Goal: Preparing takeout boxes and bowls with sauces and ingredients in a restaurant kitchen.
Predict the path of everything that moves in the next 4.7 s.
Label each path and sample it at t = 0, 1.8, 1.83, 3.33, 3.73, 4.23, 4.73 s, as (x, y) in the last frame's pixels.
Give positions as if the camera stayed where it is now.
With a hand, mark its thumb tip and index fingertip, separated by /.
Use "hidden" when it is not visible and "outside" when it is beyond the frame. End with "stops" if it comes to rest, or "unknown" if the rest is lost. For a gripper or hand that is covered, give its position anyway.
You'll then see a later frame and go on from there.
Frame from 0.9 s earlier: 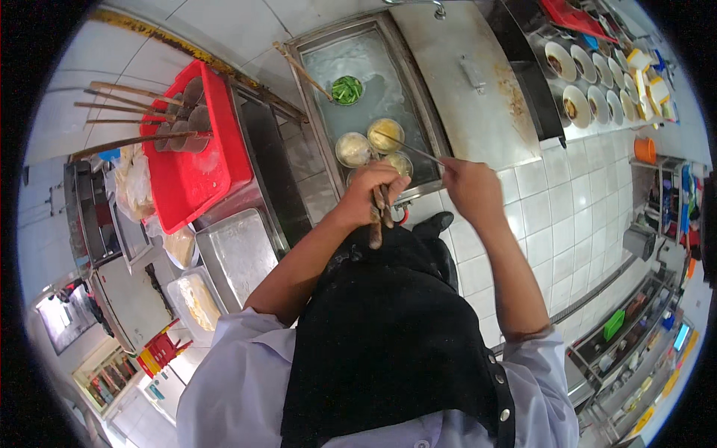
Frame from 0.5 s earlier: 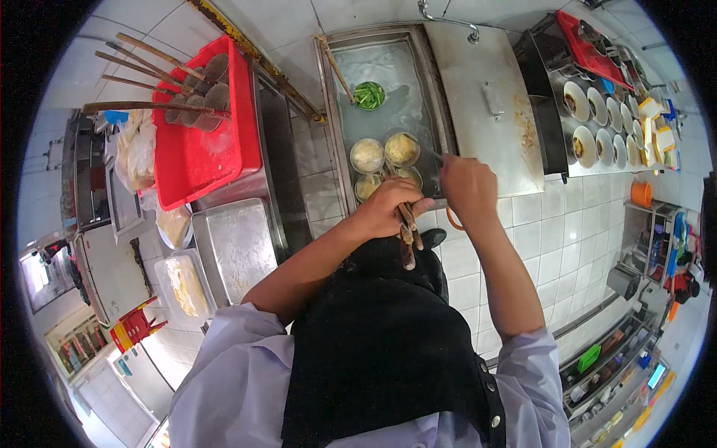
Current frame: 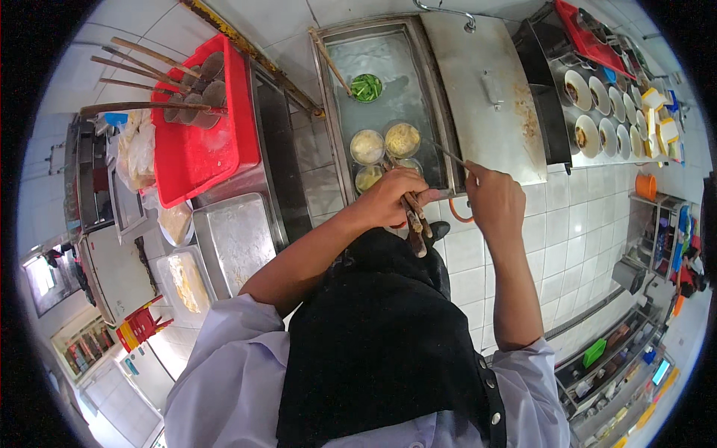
long metal chopsticks: (450, 156) (459, 168) (461, 168) (478, 134) (471, 145) (478, 168) (388, 174)
left hand: (436, 196)/(411, 198) (419, 170)/(410, 166) (419, 165)/(410, 161) (425, 429)/(379, 414) outside (366, 317)/(345, 319) (354, 302)/(373, 305)
right hand: (474, 174)/(471, 166) (491, 179)/(491, 181) (493, 180)/(492, 181) (521, 147)/(520, 156) (513, 152)/(514, 162) (516, 178)/(517, 181) (421, 197)/(419, 191)

